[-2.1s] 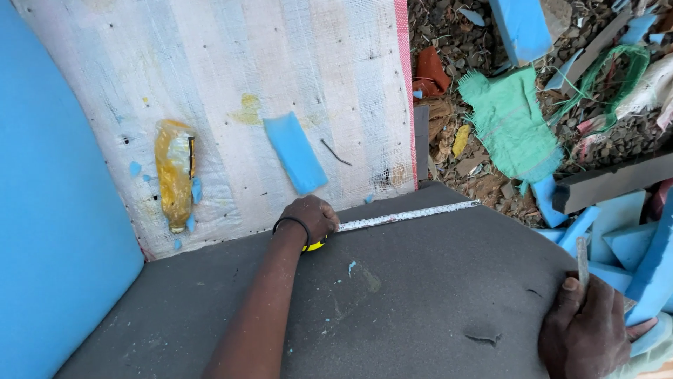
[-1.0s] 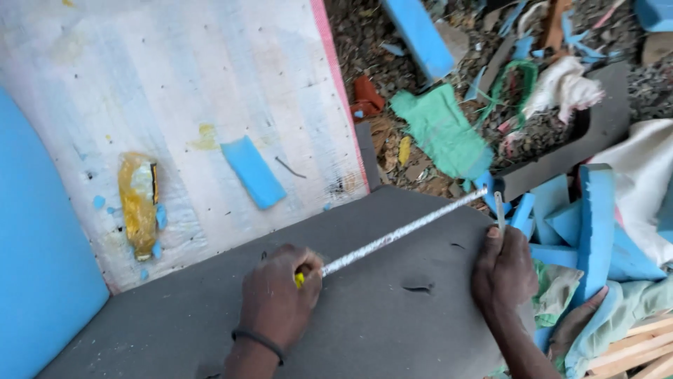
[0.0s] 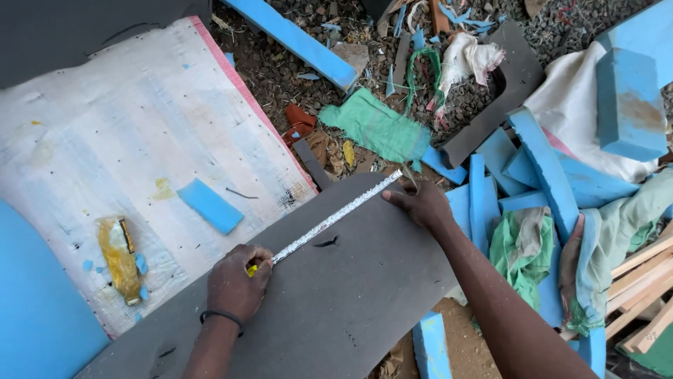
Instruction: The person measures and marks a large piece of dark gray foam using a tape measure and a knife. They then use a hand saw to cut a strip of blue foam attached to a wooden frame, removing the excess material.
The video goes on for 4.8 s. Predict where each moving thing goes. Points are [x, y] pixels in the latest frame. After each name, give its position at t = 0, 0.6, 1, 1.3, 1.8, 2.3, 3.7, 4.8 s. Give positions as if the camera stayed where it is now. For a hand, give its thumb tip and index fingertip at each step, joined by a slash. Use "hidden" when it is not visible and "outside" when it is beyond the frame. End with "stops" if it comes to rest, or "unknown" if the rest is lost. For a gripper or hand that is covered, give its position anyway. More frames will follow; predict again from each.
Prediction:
yellow tape measure: [252, 270] [245, 278] [250, 278] [254, 275] [251, 273] [174, 314] [105, 369] [109, 373]
long thin saw blade knife: [412, 182] [448, 219] [393, 293] [370, 307] [366, 311] [357, 285] [279, 231] [221, 342]
left hand: [268, 263]/[272, 260] [259, 273]/[260, 267] [260, 271]/[262, 269] [262, 269]/[265, 267] [260, 266]/[262, 263] [188, 302]/[192, 291] [130, 356]/[133, 352] [129, 363]/[133, 365]
right hand: [384, 191]/[406, 190] [421, 192]/[422, 197] [351, 280]/[337, 259] [318, 280]/[305, 267] [318, 285]/[307, 275] [309, 262]/[290, 253] [270, 246]/[269, 248] [207, 338]/[220, 342]

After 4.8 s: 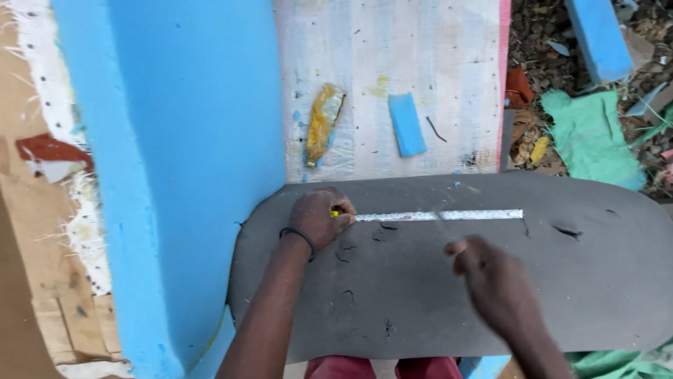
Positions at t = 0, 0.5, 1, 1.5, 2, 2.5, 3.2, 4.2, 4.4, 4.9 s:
yellow tape measure: [335, 214] [337, 212] [329, 200] [330, 197] [330, 197] [326, 200] [304, 287] [314, 293] [330, 321] [330, 316]
long thin saw blade knife: [463, 253] [402, 282] [401, 273] [410, 270] [415, 266] [448, 275] [479, 273] [520, 338] [522, 359] [504, 314]
left hand: [352, 216]/[353, 219] [355, 216]/[355, 217] [347, 194]/[348, 194] [343, 188]/[343, 188] [343, 187]/[343, 187] [339, 191]/[339, 188] [324, 272]/[318, 272] [324, 277]/[325, 282] [338, 306]/[340, 310] [338, 301]/[343, 308]
right hand: [462, 243]/[451, 252] [391, 251]/[382, 224] [385, 241]/[378, 217] [391, 245]/[381, 223] [391, 235]/[381, 215] [436, 260]/[434, 224] [462, 270]/[472, 288] [516, 344]/[506, 347] [502, 368]/[505, 366] [484, 325]/[489, 327]

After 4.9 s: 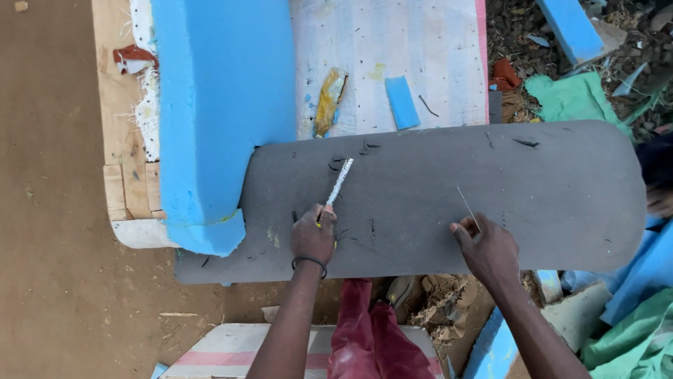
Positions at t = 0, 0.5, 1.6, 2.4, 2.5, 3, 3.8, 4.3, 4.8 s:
yellow tape measure: [321, 222] [326, 217] [372, 208] [387, 234] [402, 239] [469, 266] [434, 290] [430, 274] [424, 275]
long thin saw blade knife: [472, 215] [462, 204] [461, 184] [467, 189] [474, 195] [516, 191] [534, 164] [546, 176] [531, 178]
left hand: [327, 206]/[333, 219] [328, 206]/[334, 222] [371, 201]/[375, 214] [382, 204]/[390, 214] [397, 208]/[405, 218] [469, 231]/[476, 239] [428, 254]/[437, 264] [431, 240]/[436, 250] [423, 242]/[429, 252]
right hand: [454, 225]/[461, 232] [444, 215]/[461, 224] [439, 199]/[456, 218] [448, 198]/[458, 225] [455, 199]/[470, 228] [481, 185]/[488, 202] [543, 169]/[540, 183] [540, 180]/[538, 189] [536, 193]/[521, 194]

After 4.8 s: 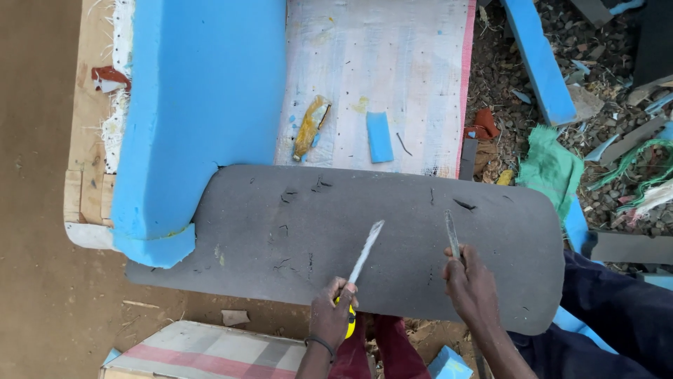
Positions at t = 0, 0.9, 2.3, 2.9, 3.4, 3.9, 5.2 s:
yellow tape measure: [346, 316] [336, 289] [272, 227] [255, 289] [140, 296] [87, 224] [89, 219]
long thin saw blade knife: [454, 242] [411, 241] [328, 222] [309, 237] [231, 227] [204, 224] [177, 252]
left hand: [351, 284]/[356, 294] [343, 264]/[350, 271] [287, 216]/[286, 227] [275, 264]/[279, 274] [122, 266]/[144, 272] [85, 201]/[94, 216] [88, 198]/[101, 208]
right hand: [454, 258]/[446, 255] [392, 244]/[399, 240] [316, 233]/[330, 234] [290, 249]/[294, 248] [215, 238]/[212, 239] [190, 235]/[191, 228] [167, 231]/[173, 234]

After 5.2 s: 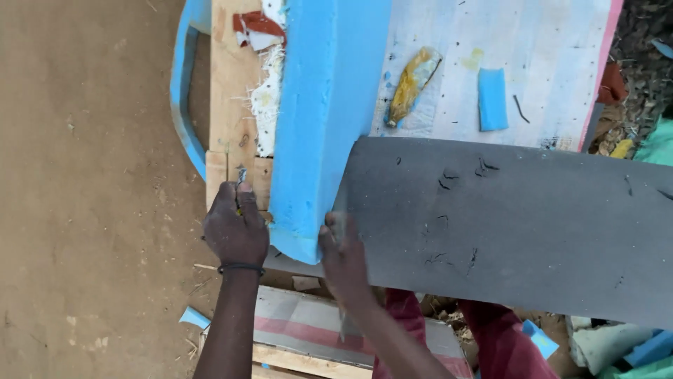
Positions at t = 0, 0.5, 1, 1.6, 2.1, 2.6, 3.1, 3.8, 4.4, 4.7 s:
yellow tape measure: [242, 208] [264, 251] [344, 303] [329, 258] [344, 275] [270, 165] [276, 174] [276, 179] [275, 183] [277, 187]
long thin saw blade knife: [344, 247] [390, 250] [359, 283] [373, 245] [429, 190] [297, 135] [319, 150] [287, 150] [323, 173] [307, 179]
thin blue foam slice: hidden hidden hidden hidden hidden hidden [287, 155] [308, 163] [311, 172] [311, 174]
left hand: [242, 185]/[248, 194] [244, 219]/[252, 216] [337, 262]/[344, 282] [308, 218]/[318, 237] [328, 238]/[322, 229] [291, 156]/[275, 148] [289, 158]/[278, 154] [286, 164]/[283, 163] stops
right hand: [332, 224]/[331, 226] [400, 256]/[395, 270] [379, 308]/[367, 292] [438, 273]/[433, 272] [505, 220]/[469, 188] [360, 148]/[338, 132] [384, 170]/[359, 151] [354, 167]/[330, 150] [386, 178]/[357, 171] [366, 185]/[342, 176]

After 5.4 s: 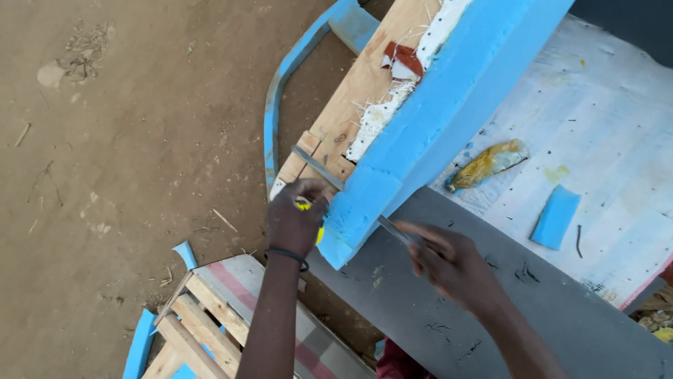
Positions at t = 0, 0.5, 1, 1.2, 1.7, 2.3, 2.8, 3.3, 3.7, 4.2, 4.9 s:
yellow tape measure: [308, 213] [316, 217] [318, 220] [314, 224] [316, 236] [301, 245] [306, 229] [308, 233] [305, 245] [307, 247] [309, 262]
long thin saw blade knife: [368, 212] [358, 215] [346, 208] [374, 248] [376, 266] [370, 260] [359, 256] [363, 260] [367, 256] [338, 243] [324, 239]
thin blue foam slice: [363, 198] [361, 199] [362, 197] [360, 198] [351, 199] [358, 197] [361, 199] [359, 200] [360, 203] [359, 201] [346, 200]
left hand: [328, 196]/[328, 188] [333, 202]/[333, 201] [332, 202]/[329, 200] [329, 203]/[325, 200] [321, 208]/[320, 206] [304, 221]/[304, 201] [327, 221]/[327, 204] [326, 220]/[325, 215] [320, 228]/[313, 217] [318, 229]/[317, 226] [310, 233]/[309, 229]
right hand: [414, 245]/[398, 220] [400, 253]/[384, 230] [383, 255]/[368, 229] [418, 296]/[402, 268] [413, 304]/[395, 281] [409, 305]/[393, 280] [392, 308]/[385, 276] [398, 305]/[389, 275] [413, 303]/[403, 277] [374, 287]/[367, 259] [360, 284]/[353, 263]

